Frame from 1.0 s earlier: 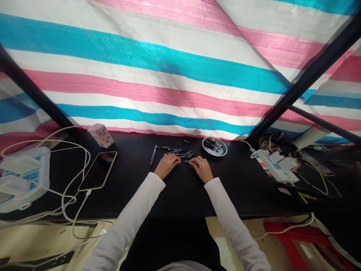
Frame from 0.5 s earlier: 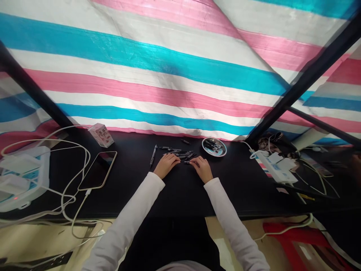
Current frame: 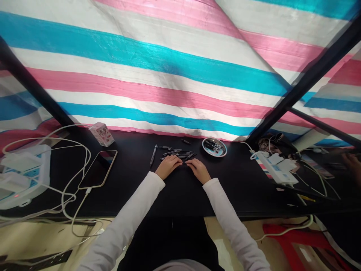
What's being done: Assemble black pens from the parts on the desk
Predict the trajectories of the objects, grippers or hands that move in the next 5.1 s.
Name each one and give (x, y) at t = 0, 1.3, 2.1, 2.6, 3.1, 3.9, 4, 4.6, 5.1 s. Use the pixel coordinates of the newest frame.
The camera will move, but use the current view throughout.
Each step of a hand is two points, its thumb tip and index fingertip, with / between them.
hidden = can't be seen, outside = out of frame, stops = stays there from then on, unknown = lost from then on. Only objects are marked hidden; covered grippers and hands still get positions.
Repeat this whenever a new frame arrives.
left hand: (181, 163)/(182, 163) (178, 162)/(179, 160) (180, 164)/(181, 162) (177, 162)/(178, 160) (175, 160)/(176, 159) (180, 165)/(181, 164) stops
right hand: (189, 164)/(185, 164) (197, 160)/(194, 160) (193, 163)/(189, 162) (193, 164)/(191, 161) (194, 162)/(192, 160) (186, 166)/(183, 163) (186, 166)/(183, 163) (188, 163)/(185, 162) (189, 163)/(189, 166)

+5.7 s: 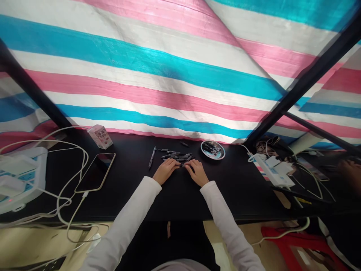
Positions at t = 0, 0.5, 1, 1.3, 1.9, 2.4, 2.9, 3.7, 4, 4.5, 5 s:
black pen: (182, 166) (182, 167) (182, 168) (184, 168) (181, 167) (181, 171) (177, 164) (176, 166) (175, 164) (151, 158) (155, 154)
left hand: (179, 166)/(181, 165) (179, 168)/(181, 166) (179, 167)/(180, 168) (179, 169)/(182, 169) (179, 168)/(179, 169) (178, 170)/(179, 171) (172, 159)/(167, 151) (178, 145)/(179, 145) (173, 144)/(176, 146) (156, 146)/(155, 141) (156, 156)/(157, 150)
right hand: (187, 166)/(186, 167) (187, 166)/(187, 172) (186, 169)/(185, 173) (188, 167)/(187, 175) (184, 169)/(185, 170) (184, 171)/(184, 175) (183, 167)/(177, 174) (190, 170)/(185, 175) (190, 170)/(185, 175) (209, 155)/(206, 154) (205, 151)/(204, 150)

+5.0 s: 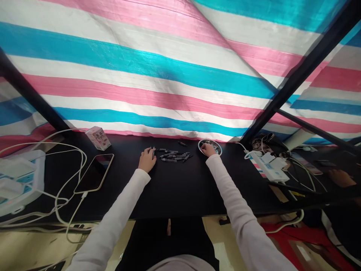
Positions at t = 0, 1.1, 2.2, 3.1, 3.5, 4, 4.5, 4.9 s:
left hand: (154, 156)/(155, 150) (170, 161)/(172, 160) (170, 160)/(170, 161) (172, 162)/(172, 162) (174, 166)/(174, 163) (171, 163)/(173, 162) (173, 163)/(175, 163) (171, 158)/(173, 157)
right hand: (202, 150)/(201, 149) (205, 150)/(201, 148) (188, 160)/(188, 157) (185, 162)/(184, 160) (193, 158)/(189, 158) (195, 157)/(190, 158) (187, 161)/(183, 162) (191, 159)/(186, 154)

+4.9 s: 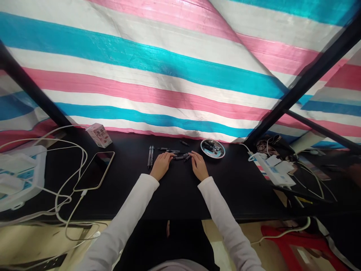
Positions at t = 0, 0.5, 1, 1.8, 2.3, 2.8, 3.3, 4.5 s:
left hand: (172, 158)/(174, 157) (170, 158)/(173, 157) (170, 158)/(173, 157) (169, 158)/(172, 156) (172, 159)/(176, 158) (171, 158)/(174, 157) (172, 158)/(175, 157) (185, 164)/(185, 161)
right hand: (193, 159)/(188, 154) (189, 161)/(186, 161) (190, 161)/(187, 160) (192, 160)/(189, 157) (188, 160)/(184, 158) (192, 158)/(189, 156) (191, 159)/(187, 156) (188, 161)/(185, 160)

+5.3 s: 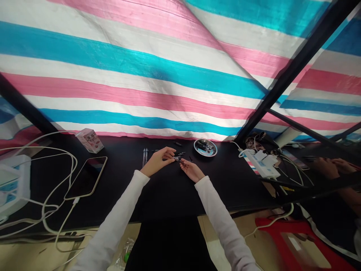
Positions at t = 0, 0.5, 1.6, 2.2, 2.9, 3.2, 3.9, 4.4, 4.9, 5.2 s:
translucent grey pen barrel: (175, 158) (176, 162) (171, 166) (171, 168) (169, 165) (170, 166) (169, 163) stops
black pen grip section: (181, 160) (180, 161) (186, 159) (182, 168) stops
left hand: (175, 159)/(176, 153) (176, 163)/(178, 157) (167, 165)/(167, 163) (165, 168)/(167, 167) (162, 165)/(164, 164) (163, 167)/(165, 166) (169, 161)/(174, 162) (168, 160)/(171, 160) (172, 161)/(172, 162) (169, 160)/(169, 160)
right hand: (184, 162)/(182, 159) (183, 162)/(180, 160) (190, 158)/(189, 156) (187, 161)/(185, 160) (192, 158)/(188, 156) (192, 159)/(188, 158) (194, 158)/(193, 159) (196, 159)/(194, 158) (196, 157)/(193, 154) (195, 157)/(192, 153)

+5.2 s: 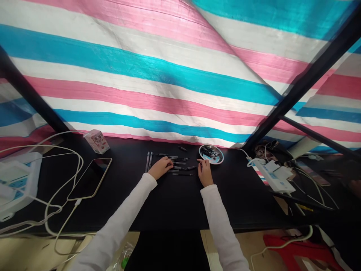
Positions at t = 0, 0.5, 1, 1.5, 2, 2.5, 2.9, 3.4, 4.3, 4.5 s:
thin pen refill: hidden hidden hidden hidden (181, 154) (183, 154) (184, 157) (177, 168) stops
left hand: (172, 165)/(173, 166) (163, 164)/(166, 162) (164, 164)/(168, 161) (174, 167)/(177, 166) (172, 164)/(176, 166) (187, 160)/(187, 160) (186, 158)/(186, 158) (174, 169)/(176, 168) stops
right hand: (200, 164)/(197, 160) (199, 164)/(196, 160) (199, 164)/(195, 161) (199, 164)/(195, 161) (199, 165)/(195, 161) (200, 164)/(195, 160) (200, 164)/(195, 160) (182, 172)/(177, 168) stops

